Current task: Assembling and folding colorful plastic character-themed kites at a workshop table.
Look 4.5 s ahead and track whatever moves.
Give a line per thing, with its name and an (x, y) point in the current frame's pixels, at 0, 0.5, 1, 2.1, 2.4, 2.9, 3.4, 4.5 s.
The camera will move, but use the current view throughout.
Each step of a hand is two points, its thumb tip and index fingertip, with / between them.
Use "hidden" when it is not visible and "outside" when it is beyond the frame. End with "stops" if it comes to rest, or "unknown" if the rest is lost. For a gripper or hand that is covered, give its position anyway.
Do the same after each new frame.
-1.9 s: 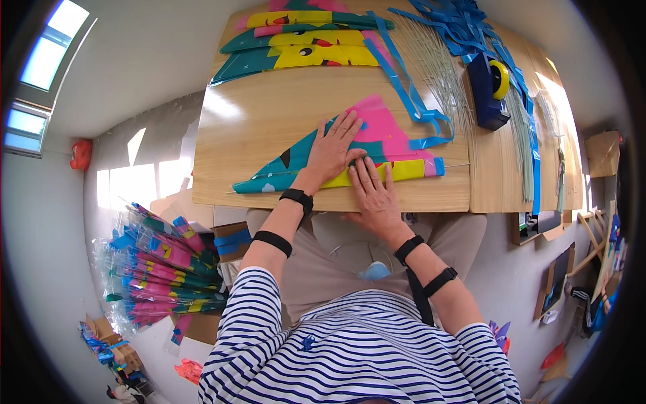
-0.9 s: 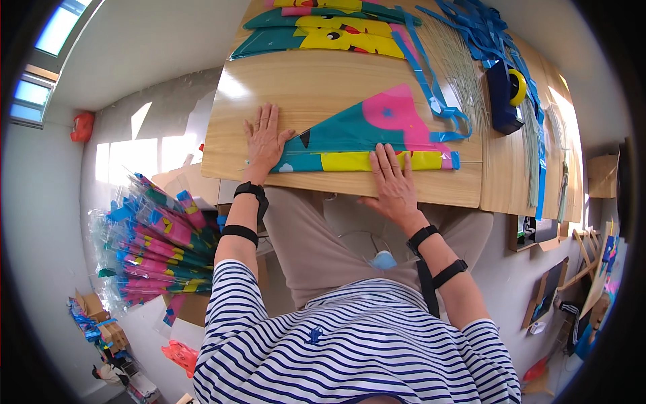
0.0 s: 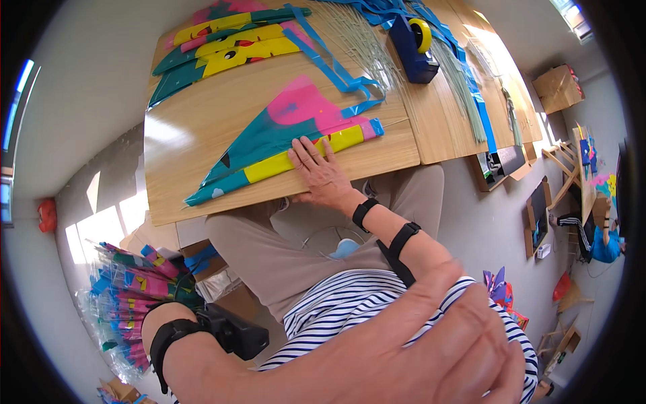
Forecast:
left hand: (459, 370)/(475, 338) (481, 352)/(491, 324) (411, 344)/(416, 318) (205, 170)/(205, 172) (214, 171)/(210, 173) (218, 177)/(212, 177) (218, 182)/(212, 179) (255, 186)/(251, 175)

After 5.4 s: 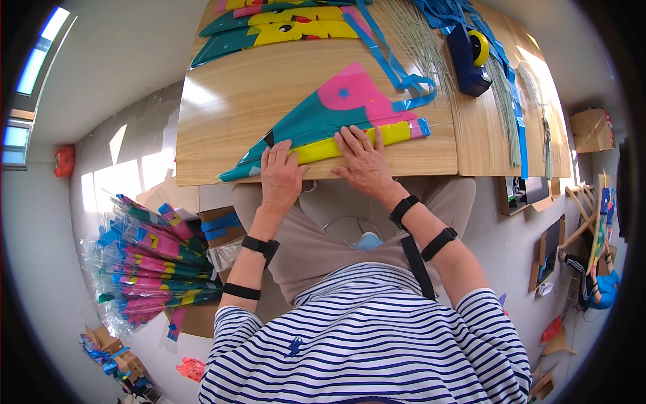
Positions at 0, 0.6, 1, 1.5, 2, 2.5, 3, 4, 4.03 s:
blue ribbon kite tails: (401, 80) (401, 80) (405, 82) (432, 68) (495, 80) (363, 27) (296, 134) (305, 131) (305, 131)
left hand: (303, 167)/(296, 153) (338, 156)/(334, 134) (338, 158)/(334, 134) (337, 159)/(334, 136) (336, 158)/(332, 135) (337, 155)/(335, 133) stops
right hand: (335, 170)/(340, 135) (366, 138)/(376, 110) (417, 93)/(428, 72) (439, 67)/(440, 65) (533, 65)/(531, 64) (314, 30)/(312, 28) (299, 136)/(294, 119) (361, 152)/(360, 126) (358, 152)/(358, 126)

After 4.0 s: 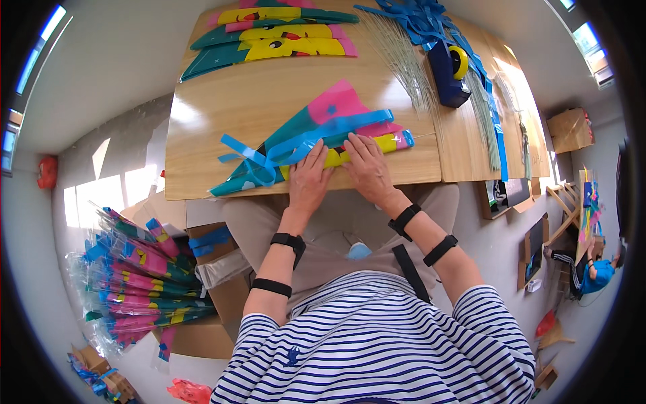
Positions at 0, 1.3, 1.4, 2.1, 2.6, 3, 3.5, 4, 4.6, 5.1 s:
blue ribbon kite tails: (295, 146) (298, 132) (296, 120) (309, 133) (307, 140) (304, 142) (303, 143) (302, 144) (272, 158) (304, 142)
left hand: (331, 169)/(325, 148) (247, 114)/(249, 112) (242, 105)/(245, 103) (282, 142)/(285, 145) (271, 160)/(275, 162) (268, 161)/(272, 162) (266, 160)/(271, 160) (259, 157)/(263, 155) (166, 190)/(166, 182) (309, 100)/(312, 82)

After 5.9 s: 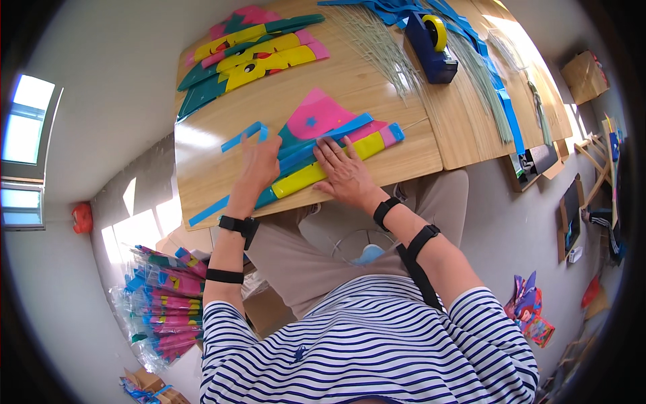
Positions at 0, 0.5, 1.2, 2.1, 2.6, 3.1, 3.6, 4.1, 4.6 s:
blue ribbon kite tails: (301, 150) (284, 156) (288, 152) (292, 158) stops
left hand: (270, 157)/(276, 152) (219, 202)/(216, 193) (267, 157)/(259, 156) (273, 169)/(266, 171) (274, 170)/(268, 172) (275, 169)/(276, 165) (288, 178)/(282, 172) stops

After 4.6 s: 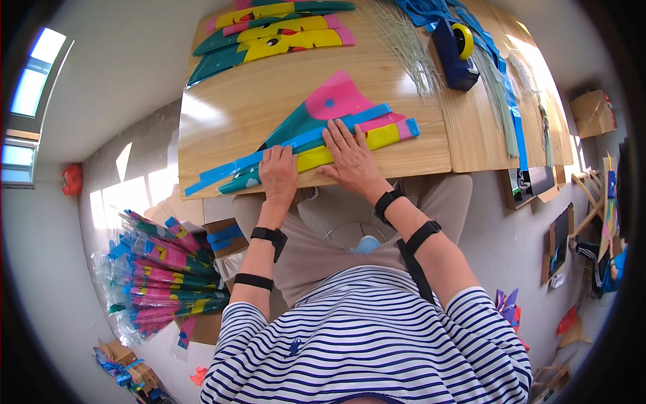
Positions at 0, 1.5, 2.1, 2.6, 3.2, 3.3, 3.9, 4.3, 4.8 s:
blue ribbon kite tails: (306, 138) (294, 143) (292, 145) (318, 133) stops
left hand: (297, 158)/(292, 150) (240, 169)/(232, 168) (216, 172)/(211, 176) (308, 138)/(300, 139) (320, 131)/(313, 134) (320, 130)/(316, 133) (304, 147)/(317, 137) (320, 153)/(322, 138) (319, 155)/(318, 134)

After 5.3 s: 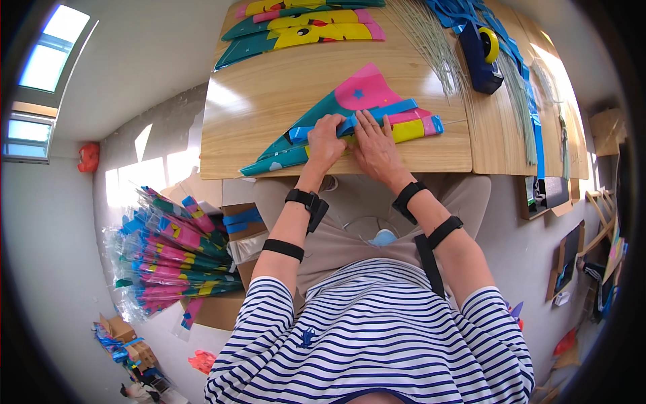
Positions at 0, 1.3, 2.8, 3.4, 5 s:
left hand: (345, 142)/(344, 123) (347, 145)/(347, 124) (318, 158)/(313, 139) (315, 157)/(310, 145) (327, 143)/(322, 128)
right hand: (353, 145)/(356, 119) (357, 155)/(354, 126) (357, 158)/(358, 127) (362, 147)/(358, 127) (351, 121)/(356, 112)

